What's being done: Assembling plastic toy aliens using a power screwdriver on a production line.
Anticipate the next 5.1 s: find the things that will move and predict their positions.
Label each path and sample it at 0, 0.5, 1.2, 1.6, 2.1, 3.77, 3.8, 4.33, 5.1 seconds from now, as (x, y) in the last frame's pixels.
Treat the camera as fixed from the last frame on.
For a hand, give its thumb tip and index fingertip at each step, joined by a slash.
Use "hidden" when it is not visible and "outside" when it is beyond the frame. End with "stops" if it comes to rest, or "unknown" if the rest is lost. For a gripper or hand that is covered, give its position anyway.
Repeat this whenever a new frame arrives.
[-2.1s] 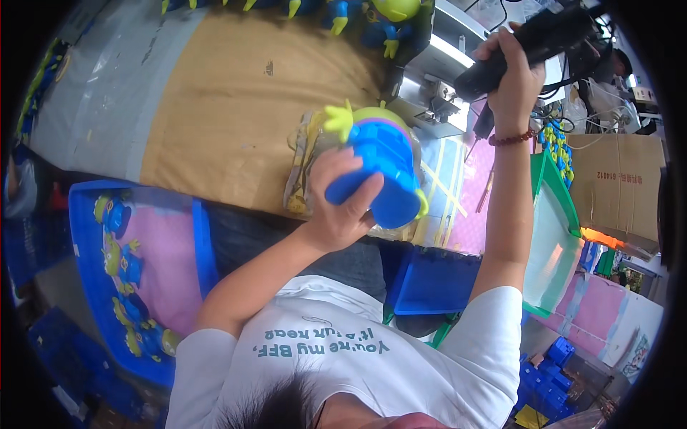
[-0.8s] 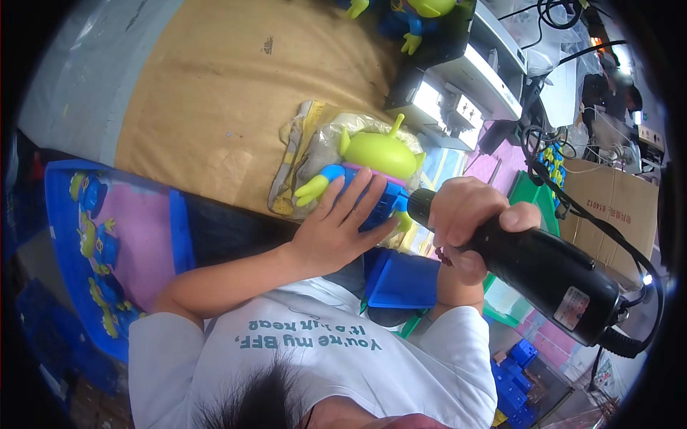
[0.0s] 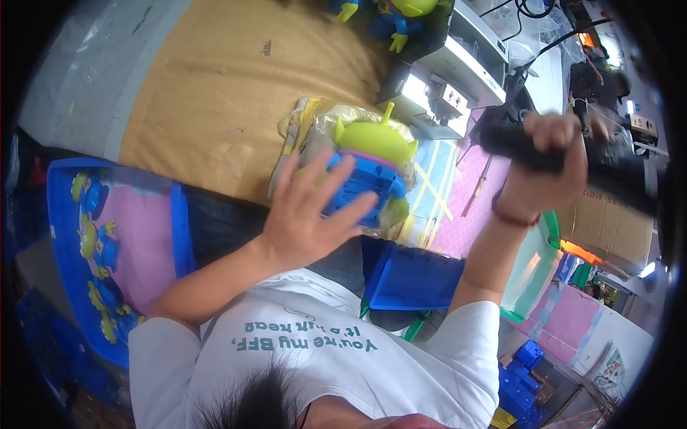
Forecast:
black power screwdriver: (564, 159) (555, 128) (483, 167) (469, 172) (521, 161) (496, 303) (495, 301) (573, 141) (525, 238)
left hand: (352, 228)/(366, 194) (327, 182)/(321, 146) (325, 182)/(326, 148) (322, 191)/(328, 152) (324, 213)/(317, 152) (324, 210)/(317, 160) stops
right hand: (571, 137)/(594, 113) (564, 112)/(560, 62) (400, 180)/(460, 107) (415, 189)/(474, 111) (460, 169)/(493, 95) (413, 290)/(474, 262) (408, 285)/(473, 260) (555, 115)/(567, 92) (479, 257)/(524, 140)

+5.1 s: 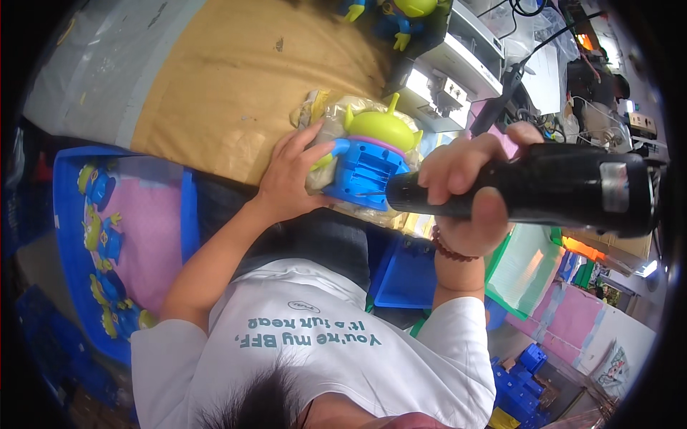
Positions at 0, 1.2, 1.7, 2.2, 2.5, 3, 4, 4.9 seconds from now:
black power screwdriver: (526, 188) (567, 197) (514, 170) (507, 160) (509, 164) (509, 173) (554, 186) (554, 112)
green and blue toy alien: (370, 161) (360, 151) outside outside stops
green and blue toy alien: (133, 321) (133, 321) hidden hidden hidden (147, 317) (299, 141) (365, 153)
left hand: (335, 196)/(334, 144) (334, 138)/(326, 144) outside (160, 8)/outside (106, 228)/(87, 220) (145, 325)/(145, 347) (338, 184)/(303, 120) (363, 206)/(404, 184)
right hand: (488, 203)/(516, 107) (596, 214)/(597, 155) (522, 166)/(518, 147) (513, 153)/(510, 138) (528, 149)/(520, 133) (523, 157)/(514, 143) (540, 174)/(558, 148) (525, 99)/(531, 64)

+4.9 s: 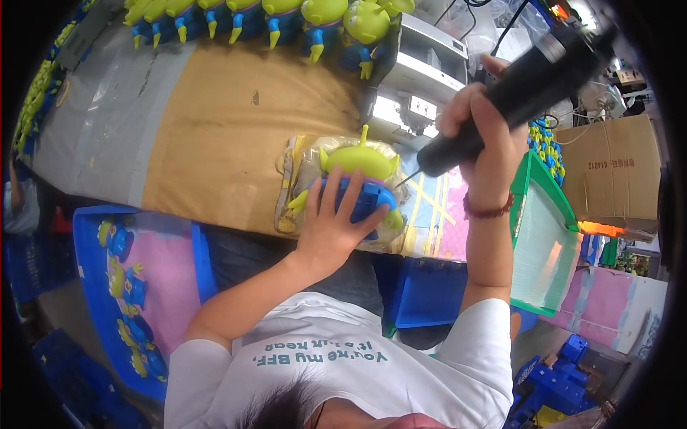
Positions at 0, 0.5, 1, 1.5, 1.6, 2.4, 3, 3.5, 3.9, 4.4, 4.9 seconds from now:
black power screwdriver: (510, 102) (512, 160) (478, 186) (471, 191) (470, 192) (520, 67) (481, 97) (425, 157) (405, 146) (442, 131) (477, 47)
left hand: (357, 235)/(388, 209) (363, 223)/(387, 208) (367, 230)/(383, 214) (367, 233)/(383, 212) (367, 233)/(382, 214) (320, 210)/(302, 172) (315, 206)/(310, 178) (316, 207)/(313, 178) (317, 206)/(314, 179) (331, 236)/(313, 183) (323, 233)/(306, 185)
right hand: (472, 100)/(478, 59) (467, 169)/(497, 105) (403, 208)/(435, 153) (407, 220)/(445, 152) (406, 222)/(441, 156) (484, 54)/(498, 37) (445, 101)/(454, 39) (355, 183)/(381, 118) (355, 182)/(385, 95) (349, 176)/(369, 108) (451, 40)/(458, 32)

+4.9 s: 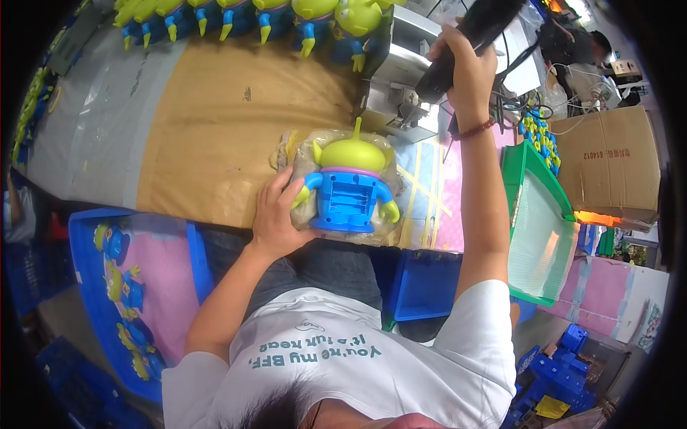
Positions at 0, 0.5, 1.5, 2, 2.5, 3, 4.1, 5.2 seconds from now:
black power screwdriver: (470, 38) (508, 180) (477, 242) (471, 40) (464, 185) (422, 242) (499, 162) (486, 158)
green and blue toy alien: (349, 187) (348, 187) (350, 187) (347, 188) (347, 187) (346, 186) (89, 67) hidden
left hand: (320, 228)/(301, 180) (321, 227)/(301, 180) (327, 227)/(300, 179) (324, 227)/(302, 181) (325, 226)/(304, 180) (326, 226)/(306, 180) (88, 95)/(92, 97) (156, 276)/(139, 262)
right hand: (444, 31)/(450, 23) (451, 202)/(477, 120) (411, 265)/(437, 205) (445, 33)/(453, 22) (413, 216)/(428, 106) (343, 259)/(365, 194) (510, 155)/(502, 141) (494, 143)/(487, 138)

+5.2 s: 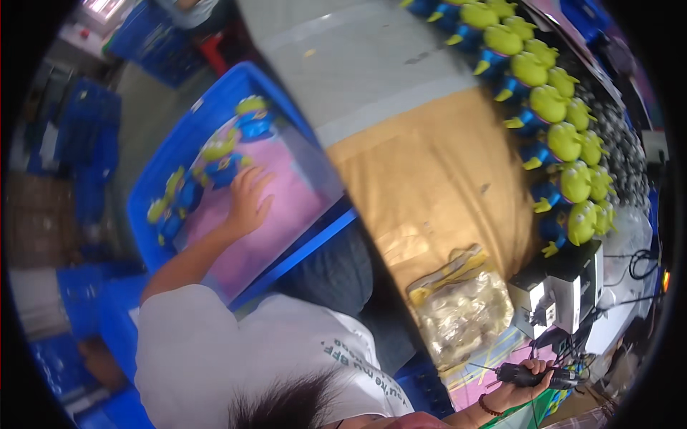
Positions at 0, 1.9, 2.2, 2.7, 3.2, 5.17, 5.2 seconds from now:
black power screwdriver: (537, 376) (567, 407) (603, 370) (586, 374) (550, 397) (560, 373) (560, 372)
green and blue toy alien: (254, 119) (475, 322) (472, 321) (474, 318) stops
left hand: (270, 196)/(271, 172) (464, 325)/(470, 331) (396, 349)/(411, 338) (450, 346)/(468, 349) (449, 351)/(474, 352) (442, 354)/(452, 354) (442, 354)/(452, 354)
right hand: (549, 373)/(550, 366) (569, 402)/(588, 391) (603, 348)/(614, 343) (583, 363)/(601, 343) (533, 383)/(558, 370) (568, 373)/(606, 336) (565, 372)/(605, 336)

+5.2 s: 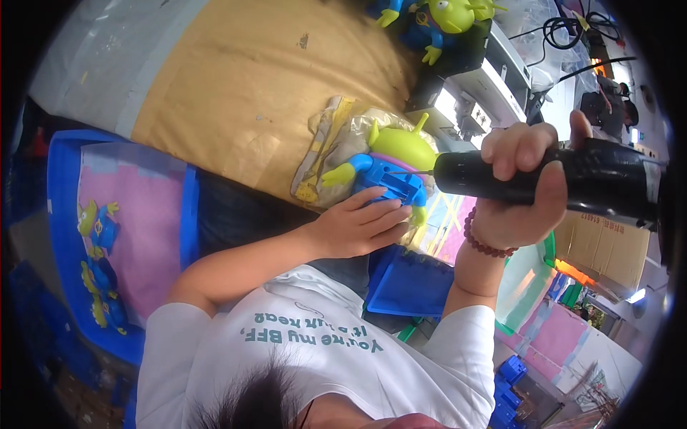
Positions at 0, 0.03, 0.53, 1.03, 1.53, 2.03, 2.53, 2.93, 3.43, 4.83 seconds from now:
black power screwdriver: (547, 179) (546, 177) (521, 206) (506, 199) (579, 193) (566, 126) (539, 271) (513, 306) (586, 206) (504, 284)
left hand: (385, 233)/(396, 226) (386, 233)/(396, 226) (388, 236)/(397, 229) (389, 238)/(400, 230) (354, 212)/(348, 166) (359, 211)/(346, 157) (361, 210)/(348, 159) (361, 211)/(347, 159) (356, 209)/(347, 160) (355, 208)/(349, 159)
right hand: (562, 174)/(579, 100) (556, 174)/(577, 100) (432, 204)/(493, 152) (431, 221)/(502, 158) (584, 182)/(612, 155) (546, 110)/(548, 92) (480, 274)/(538, 221) (435, 299)/(504, 276) (580, 190)/(602, 158) (398, 266)/(449, 223)

